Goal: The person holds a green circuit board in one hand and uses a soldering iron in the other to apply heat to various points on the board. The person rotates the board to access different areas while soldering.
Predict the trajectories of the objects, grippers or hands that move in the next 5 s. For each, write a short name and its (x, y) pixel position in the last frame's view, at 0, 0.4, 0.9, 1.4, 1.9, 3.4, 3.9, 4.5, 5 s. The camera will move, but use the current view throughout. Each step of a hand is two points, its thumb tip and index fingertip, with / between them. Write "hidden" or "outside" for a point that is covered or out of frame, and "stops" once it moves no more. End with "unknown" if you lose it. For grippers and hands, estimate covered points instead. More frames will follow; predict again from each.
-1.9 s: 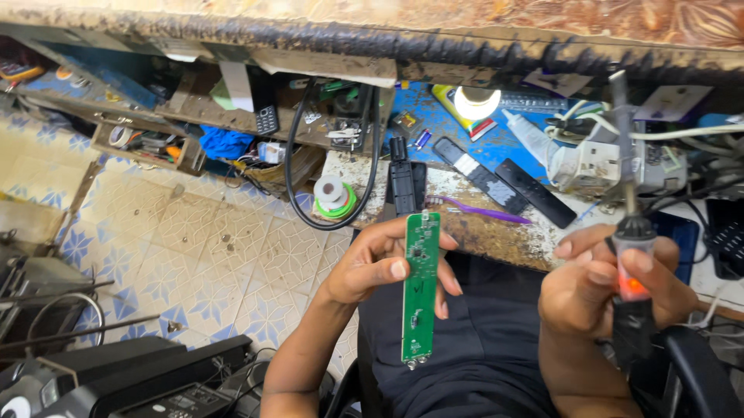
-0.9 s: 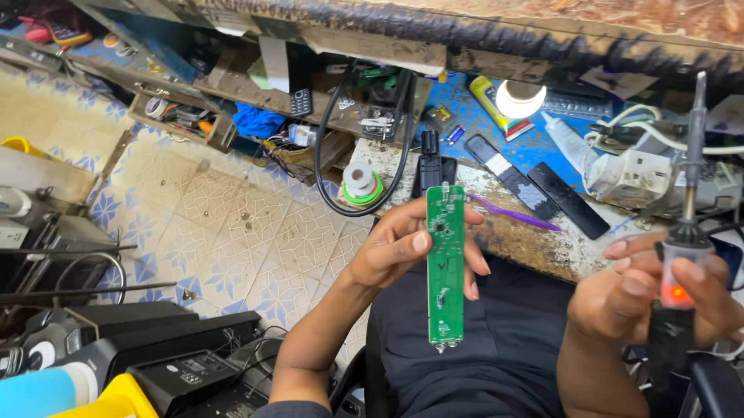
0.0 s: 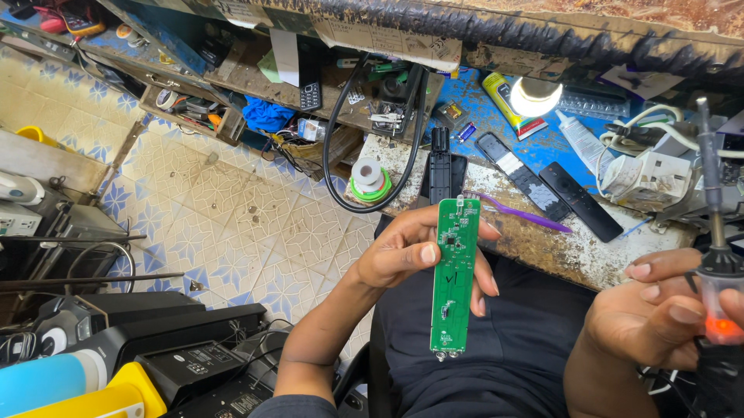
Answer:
soldering iron: (721, 273) (716, 199) (731, 279) (649, 337) (615, 329) (609, 329) (609, 327) (612, 332) (606, 335)
left hand: (435, 256)/(492, 233) (435, 258)/(493, 237) (437, 259)/(495, 232) (442, 263)/(482, 245) (443, 268)/(478, 245) (443, 269)/(475, 246) (443, 269)/(475, 245) (443, 269)/(475, 246) (445, 278)/(479, 248)
right hand: (696, 309)/(720, 294) (669, 233)/(731, 180) (703, 303)/(719, 289) (724, 407)/(685, 350) (675, 388)/(647, 344) (665, 388)/(637, 344) (668, 387)/(647, 339) (672, 394)/(648, 346) (664, 397)/(626, 354)

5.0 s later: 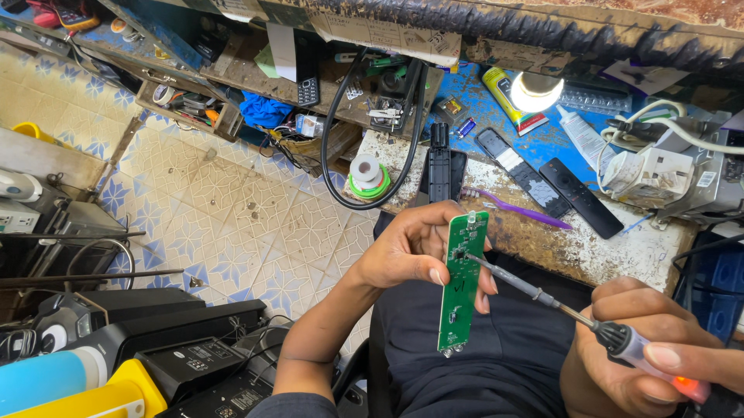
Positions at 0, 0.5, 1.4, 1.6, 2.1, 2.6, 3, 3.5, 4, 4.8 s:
green circuit board: (462, 281) (462, 281) (461, 280) (461, 280) (460, 280) (453, 295) stops
soldering iron: (608, 334) (606, 333) (614, 332) (611, 329) (611, 329) (622, 336) (621, 342) (621, 344) stops
left hand: (445, 278)/(479, 246) (445, 278)/(479, 247) (444, 272)/(483, 243) (444, 272)/(484, 245) (444, 272)/(484, 245) (436, 278)/(489, 265) (439, 282)/(492, 270) stops
right hand: (668, 398)/(628, 353) (664, 396)/(624, 353) (675, 396)/(643, 347) (670, 394)/(641, 347) (671, 391)/(641, 345) (679, 392)/(660, 351) (686, 398)/(655, 364) (685, 399)/(653, 364) (682, 405)/(652, 364) (685, 404)/(647, 366)

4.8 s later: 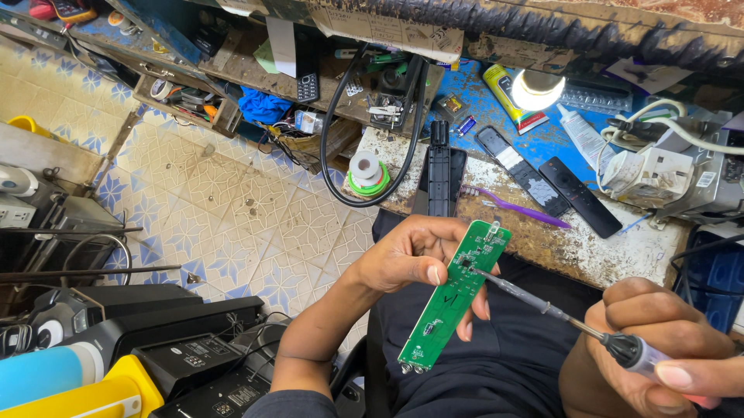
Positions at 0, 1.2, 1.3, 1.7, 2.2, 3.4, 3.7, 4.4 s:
green circuit board: (453, 296) (453, 293) (453, 293) (454, 294) (454, 294) (455, 294) (456, 292) (491, 241)
soldering iron: (616, 345) (615, 342) (615, 342) (617, 344) (616, 344) (616, 343) (627, 344) (637, 345)
left hand: (441, 276)/(488, 270) (441, 276)/(488, 268) (441, 276)/(488, 268) (441, 276)/(488, 268) (441, 277)/(488, 269) (443, 276)/(489, 268) (443, 276)/(489, 263) (469, 262)/(468, 214)
right hand: (684, 402)/(645, 364) (681, 399)/(651, 360) (677, 398)/(649, 360) (682, 402)/(649, 363) (679, 399)/(645, 362) (679, 401)/(647, 361) (689, 399)/(666, 361) (691, 395)/(681, 364)

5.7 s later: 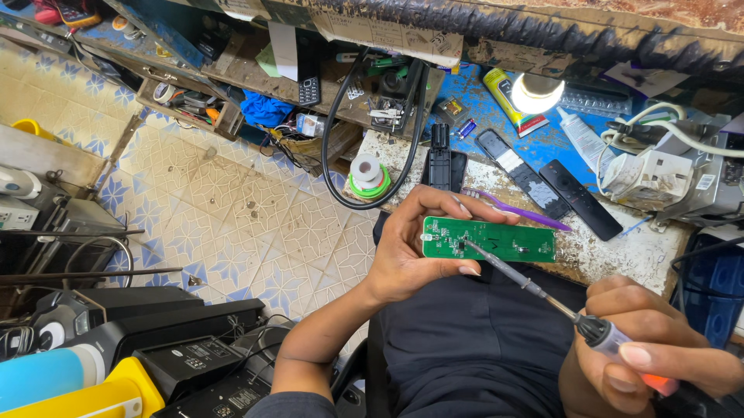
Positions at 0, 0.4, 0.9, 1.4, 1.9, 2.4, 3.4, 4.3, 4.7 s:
right hand: (624, 372)/(624, 354) (622, 371)/(625, 353) (623, 370)/(628, 353) (623, 368)/(632, 352) (624, 371)/(624, 352) (622, 371)/(632, 352) (623, 367)/(638, 352) (616, 369)/(641, 357) (634, 374)/(617, 357)

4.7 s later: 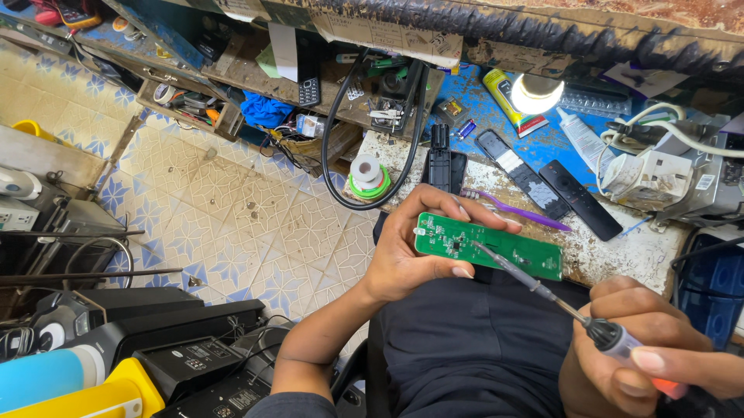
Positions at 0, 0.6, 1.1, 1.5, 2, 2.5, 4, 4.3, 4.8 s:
green circuit board: (488, 246) (486, 250) (437, 246) (431, 253) (433, 250) (442, 244) (462, 237) stops
soldering iron: (598, 330) (615, 335) (637, 336) (604, 319) (576, 313) (551, 315) (538, 313) stops
left hand: (472, 272)/(459, 222) (456, 255)/(469, 206) (420, 218)/(459, 170) (425, 213)/(459, 172) (428, 212)/(461, 182) (430, 213)/(448, 183) (443, 229)/(439, 184) stops
right hand: (634, 375)/(617, 357) (682, 402)/(639, 355) (703, 412)/(673, 348) (641, 367)/(646, 338) (610, 353)/(625, 338) (569, 364)/(573, 344) (547, 350)/(549, 342) stops

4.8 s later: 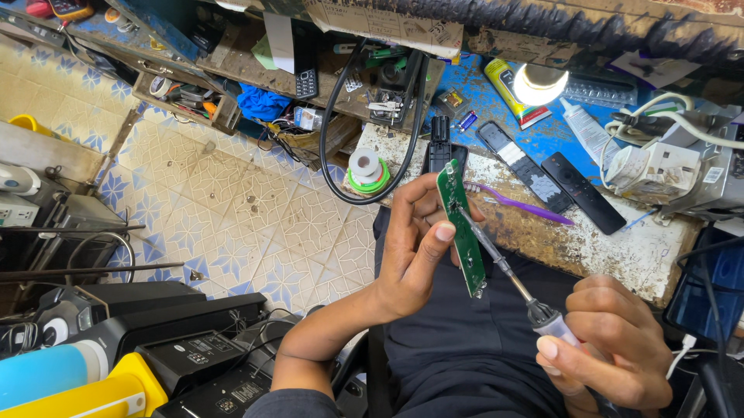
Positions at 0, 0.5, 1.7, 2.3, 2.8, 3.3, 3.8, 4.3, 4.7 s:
soldering iron: (541, 313) (541, 313) (560, 319) (550, 311) (544, 310) (542, 313) (559, 320) (611, 323) (612, 320)
left hand: (445, 229)/(443, 182) (446, 229)/(444, 182) (440, 220)/(441, 172) (443, 215)/(450, 153) (450, 222)/(443, 155) (452, 226)/(441, 157) (442, 213)/(448, 155) (437, 213)/(459, 157) (442, 215)/(464, 158)
right hand: (549, 352)/(553, 345) (550, 353)/(551, 345) (573, 369)/(580, 354) (563, 355)/(564, 344) (556, 354)/(555, 340) (557, 357)/(551, 345) (572, 364)/(576, 353) (642, 370)/(631, 352) (647, 366)/(637, 351)

